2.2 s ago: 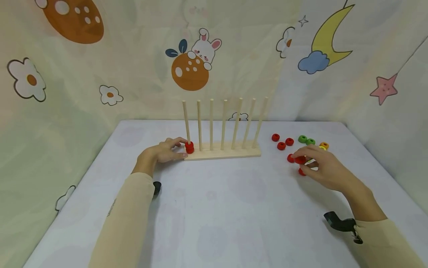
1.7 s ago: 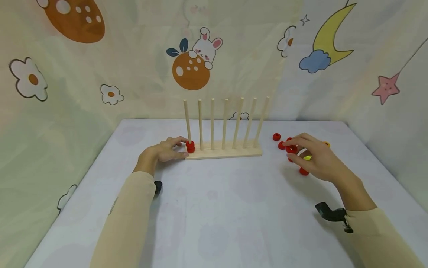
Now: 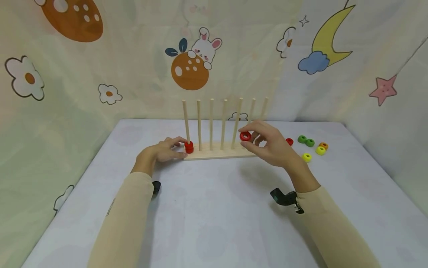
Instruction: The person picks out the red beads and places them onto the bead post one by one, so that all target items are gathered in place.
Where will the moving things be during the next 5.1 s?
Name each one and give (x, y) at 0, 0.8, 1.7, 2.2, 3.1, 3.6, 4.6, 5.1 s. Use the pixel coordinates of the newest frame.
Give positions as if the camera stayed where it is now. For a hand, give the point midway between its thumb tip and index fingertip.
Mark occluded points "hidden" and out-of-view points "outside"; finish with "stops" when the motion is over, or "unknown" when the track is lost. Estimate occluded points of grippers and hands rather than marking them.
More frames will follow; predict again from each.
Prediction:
red bead: (245, 136) (223, 126) (198, 116) (191, 106) (189, 141) stops
right hand: (243, 139) (221, 128) (198, 118) (189, 107) (179, 99) (184, 106) (222, 140) (245, 146)

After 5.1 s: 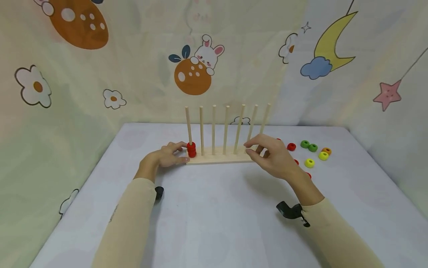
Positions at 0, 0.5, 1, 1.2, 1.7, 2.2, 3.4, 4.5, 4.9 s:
red bead: (308, 176) (308, 176) (308, 176) (308, 176) (308, 176) (308, 176) (308, 176) (307, 174) (300, 170)
right hand: (247, 152) (270, 155) (284, 154) (288, 155) (295, 161) (299, 166) (303, 176) (303, 177) (299, 172)

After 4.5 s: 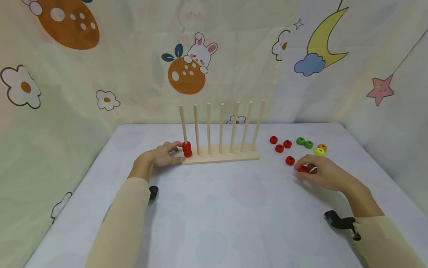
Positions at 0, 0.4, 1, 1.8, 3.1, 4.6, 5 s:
red bead: (302, 170) (295, 166) (284, 158) (273, 150) (255, 136) (224, 127) (210, 126)
right hand: (299, 174) (295, 169) (283, 161) (272, 155) (254, 140) (220, 130) (208, 129)

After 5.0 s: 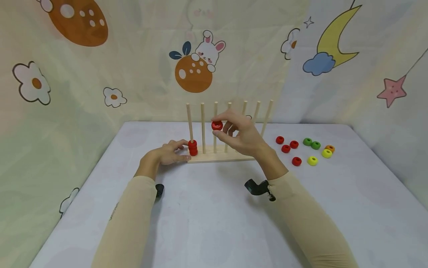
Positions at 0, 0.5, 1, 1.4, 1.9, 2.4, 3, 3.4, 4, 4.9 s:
red bead: (217, 125) (206, 123) (193, 110) (189, 103) (192, 139) stops
right hand: (215, 128) (203, 125) (191, 110) (186, 104) (186, 104) (191, 107) (203, 118) (211, 123) (224, 130) (252, 130)

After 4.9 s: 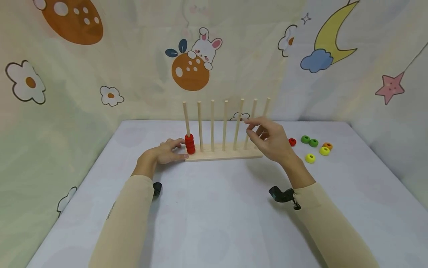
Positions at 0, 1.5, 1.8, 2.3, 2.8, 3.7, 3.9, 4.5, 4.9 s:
red bead: (293, 159) (293, 159) (293, 159) (293, 159) (293, 159) (293, 158) (295, 155) (292, 150) (285, 149)
right hand: (249, 129) (282, 139) (287, 141) (292, 147) (294, 152) (292, 160) (293, 157) (291, 153) (283, 152)

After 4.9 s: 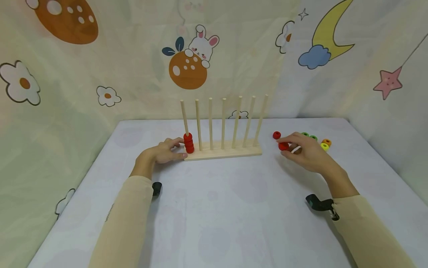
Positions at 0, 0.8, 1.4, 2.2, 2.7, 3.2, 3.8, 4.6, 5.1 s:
red bead: (284, 147) (275, 137) (267, 131) (248, 128) (237, 127) (228, 127) (210, 124) (186, 111) (180, 101)
right hand: (282, 149) (274, 141) (267, 134) (247, 130) (237, 130) (229, 130) (210, 127) (187, 113) (181, 101)

